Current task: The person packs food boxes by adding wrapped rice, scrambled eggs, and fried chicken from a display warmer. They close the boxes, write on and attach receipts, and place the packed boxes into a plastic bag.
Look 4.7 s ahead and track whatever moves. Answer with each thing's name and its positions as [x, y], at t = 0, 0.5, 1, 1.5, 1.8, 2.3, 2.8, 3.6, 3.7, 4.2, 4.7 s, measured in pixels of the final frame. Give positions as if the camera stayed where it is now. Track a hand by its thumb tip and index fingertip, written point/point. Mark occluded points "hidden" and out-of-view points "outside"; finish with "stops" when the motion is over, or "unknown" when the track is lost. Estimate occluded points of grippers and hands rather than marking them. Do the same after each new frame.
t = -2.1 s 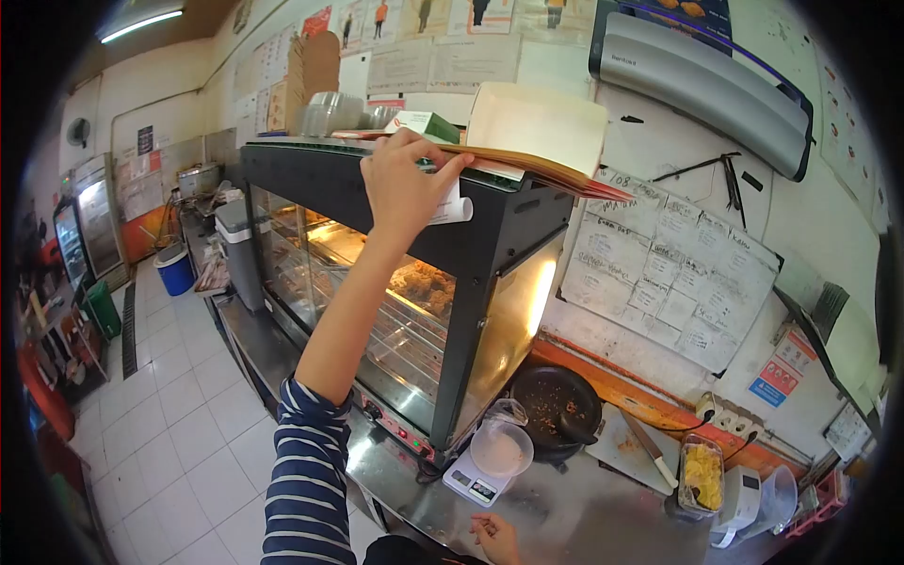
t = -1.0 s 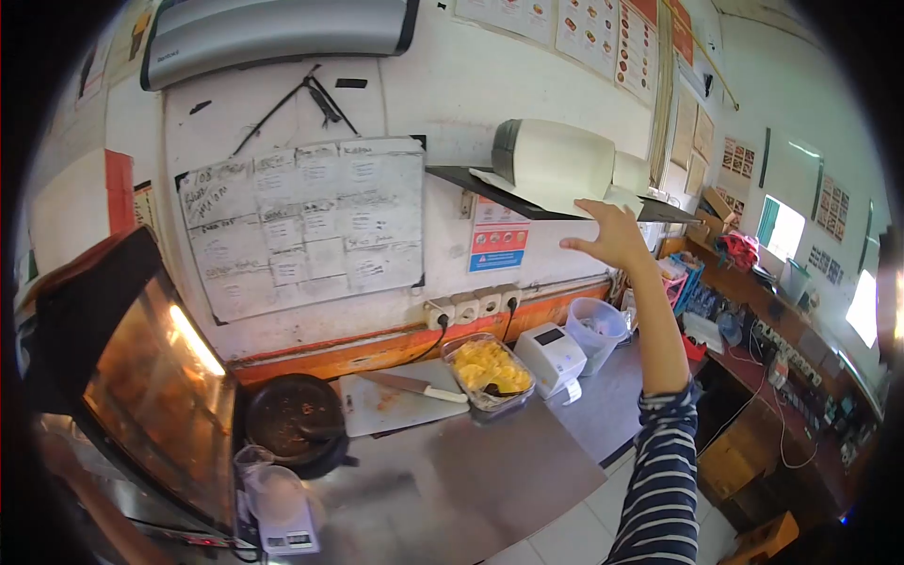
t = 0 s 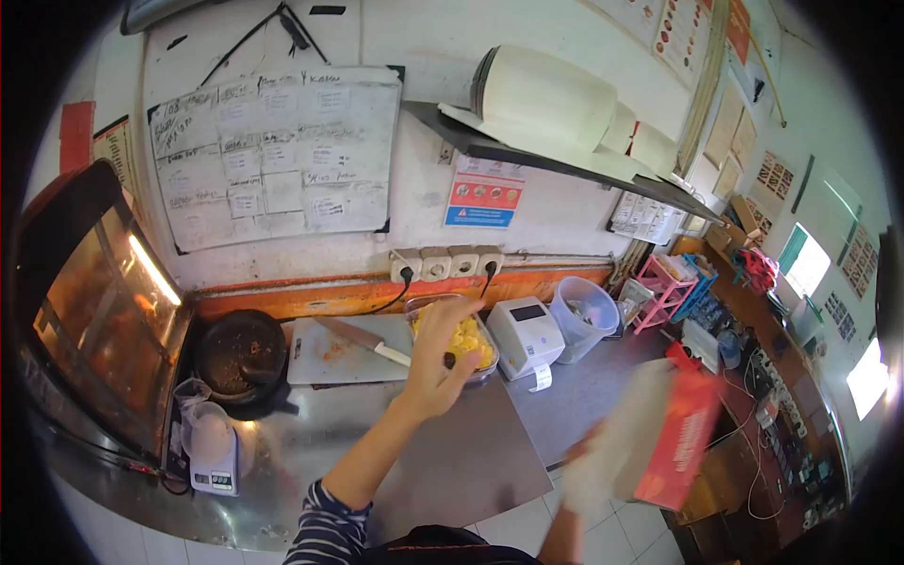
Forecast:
red paper food box: [653, 435] [512, 426] [445, 451] [361, 447] [373, 446] [415, 438] [368, 443] [438, 386] [450, 390] [423, 412] [364, 432]
red paper food box: [671, 435] [519, 429] [451, 445] [437, 435] [495, 415] [269, 495] [315, 464] stops
left hand: [483, 351]/[478, 307] [403, 404]/[409, 390] [442, 468]/[427, 438] [350, 468]/[353, 453] [338, 468]/[336, 450] [277, 471]/[282, 465] [282, 448]/[261, 425] [420, 440]/[428, 426] [433, 440]/[441, 427] [386, 452]/[388, 430] [358, 476]/[350, 452]
right hand: [611, 448]/[604, 436] [533, 460]/[528, 451] [466, 455]/[461, 458] [478, 428]/[474, 437] [512, 420]/[509, 418] [462, 420]/[467, 407] [404, 471]/[413, 450] [566, 449]/[600, 424] [547, 457]/[582, 431] [483, 431]/[493, 413] [375, 464]/[383, 454]

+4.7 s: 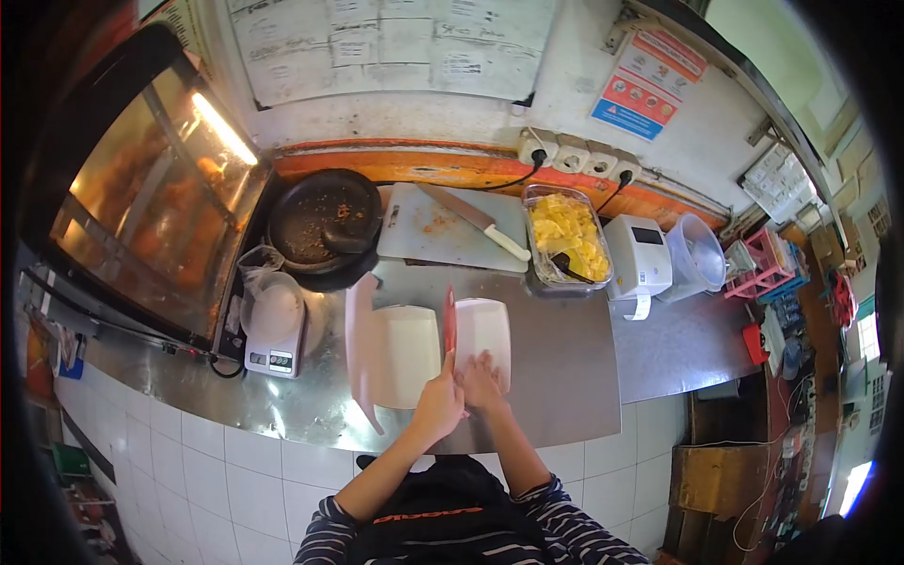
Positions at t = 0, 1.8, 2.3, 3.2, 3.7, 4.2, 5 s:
left hand: [454, 388]/[448, 355] [82, 443]/[86, 434] unknown
right hand: [462, 365]/[472, 354] [99, 390]/[107, 397] [51, 333]/[54, 338] unknown

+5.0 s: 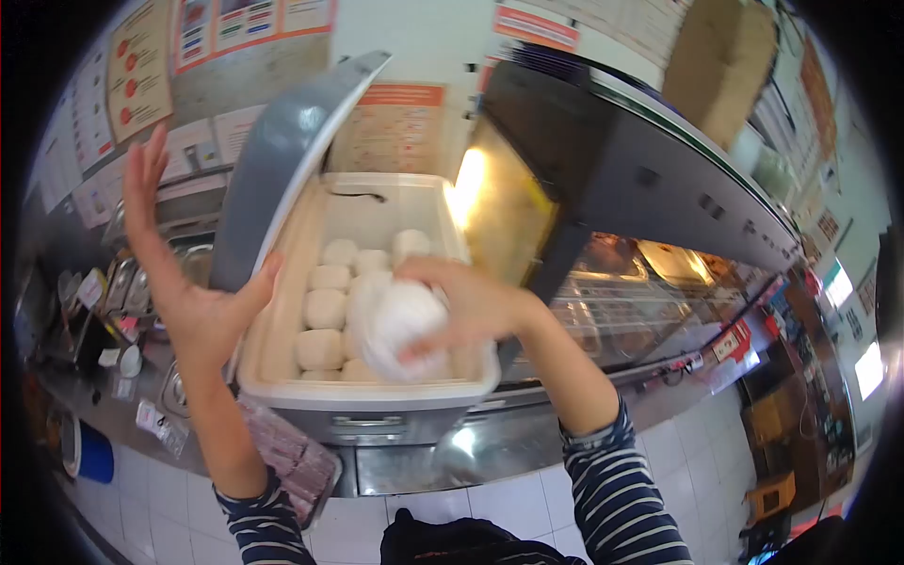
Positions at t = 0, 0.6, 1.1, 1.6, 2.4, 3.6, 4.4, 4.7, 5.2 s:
grey cooler lid: [282, 162] [714, 341] hidden hidden hidden hidden hidden hidden hidden
wrapped rice ball: [407, 322] [708, 410] [766, 334] [750, 336] [732, 338] stops
wrapped rice ball: [373, 314] [687, 403] [723, 364] [754, 323] [727, 337] stops
black serving scoop: hidden hidden hidden [772, 283] [743, 293] stops
left hand: [271, 244]/[143, 142] [691, 379]/[687, 354] [737, 346]/[730, 350] [766, 308]/[755, 309] [737, 313]/[727, 315] [737, 310]/[733, 298] stops
right hand: [410, 361]/[396, 297] [732, 401]/[712, 392] [770, 329]/[777, 326] [750, 322]/[743, 322] [743, 301]/[740, 298] stops

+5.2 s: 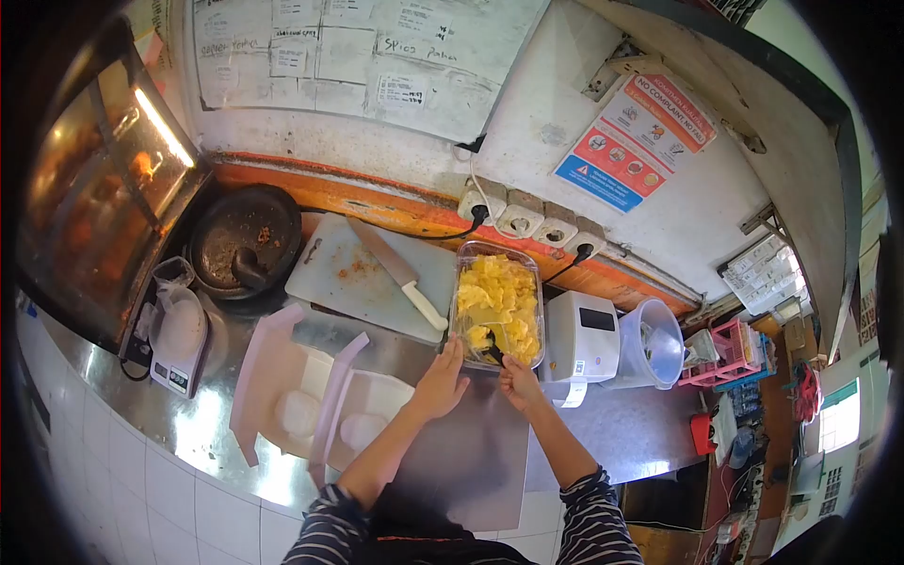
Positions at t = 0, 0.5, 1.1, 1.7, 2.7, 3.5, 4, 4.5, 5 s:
red paper food box: [362, 412] [369, 418] [365, 415] [365, 417] [365, 417] [365, 417] [374, 427] [380, 409] [375, 413]
black serving scoop: [492, 349] [397, 431] [389, 442] [495, 322] [490, 340] [493, 340] [481, 337] [290, 425] [302, 418]
left hand: [462, 381]/[456, 340] [365, 486]/[348, 451] [360, 479]/[337, 435] [471, 401]/[467, 360] [462, 382]/[460, 347] [466, 392]/[461, 351] [339, 471]/[325, 443] [368, 496]/[352, 466] [369, 499]/[356, 469]
right hand: [505, 355]/[503, 359] [436, 434]/[427, 430] [428, 456]/[422, 450] [512, 343]/[505, 326] [497, 352]/[500, 355] [516, 352]/[517, 358] [514, 350]/[517, 360] [337, 430]/[334, 435] [353, 425]/[350, 435]

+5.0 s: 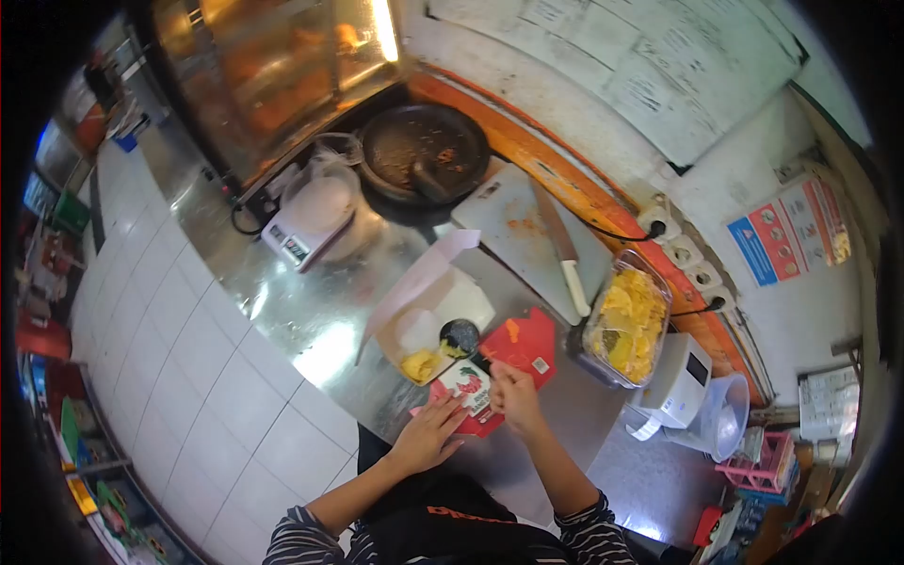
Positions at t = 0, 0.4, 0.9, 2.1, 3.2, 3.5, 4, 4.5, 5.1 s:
red paper food box: [501, 364] [495, 370] [507, 366] [515, 365] [464, 383] stops
black serving scoop: [462, 339] [632, 343] [620, 343] [452, 346] hidden hidden hidden hidden hidden
left hand: [463, 444]/[469, 410] [470, 443]/[475, 409] [479, 439]/[485, 407] [472, 434]/[477, 402] [331, 169]/[332, 152] [338, 128]/[344, 127] [220, 246]/[259, 258] [140, 166]/[151, 186] [120, 114]/[134, 103]
right hand: [495, 367]/[486, 375] [641, 364]/[631, 371] [628, 357]/[625, 354] [476, 381]/[469, 368] [601, 298]/[611, 300] [332, 211]/[337, 212] [191, 245]/[191, 237] [123, 218]/[121, 217] [111, 117]/[109, 114]

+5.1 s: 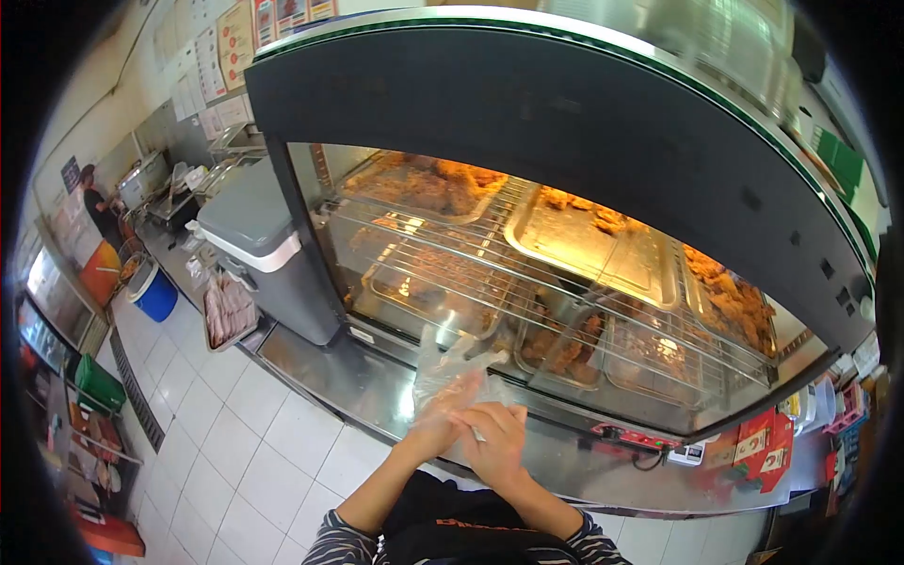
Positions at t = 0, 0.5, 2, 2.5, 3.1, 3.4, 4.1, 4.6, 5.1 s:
sliding glass warmer door: [438, 268] [438, 268] [587, 305] [586, 308] [587, 308] [591, 309] [588, 308] [585, 307] [580, 307]
fried chicken piece: hidden hidden [443, 301] [443, 301] [456, 310] [461, 314] [464, 318] [425, 295] [380, 290]
left hand: [467, 407]/[480, 375] [327, 354]/[355, 326] [432, 292]/[420, 274] [436, 326]/[472, 291] [474, 311]/[480, 315] [463, 334]/[465, 324] [472, 337]/[479, 326] [436, 293]/[445, 285] [390, 293]/[403, 295]
right hand: [456, 421]/[456, 418] [367, 403]/[370, 394] [472, 352]/[470, 309] [472, 348]/[469, 310] [472, 345]/[467, 310] [470, 344]/[465, 309] [470, 345]/[465, 310] [469, 336]/[464, 309] [480, 336]/[480, 313]

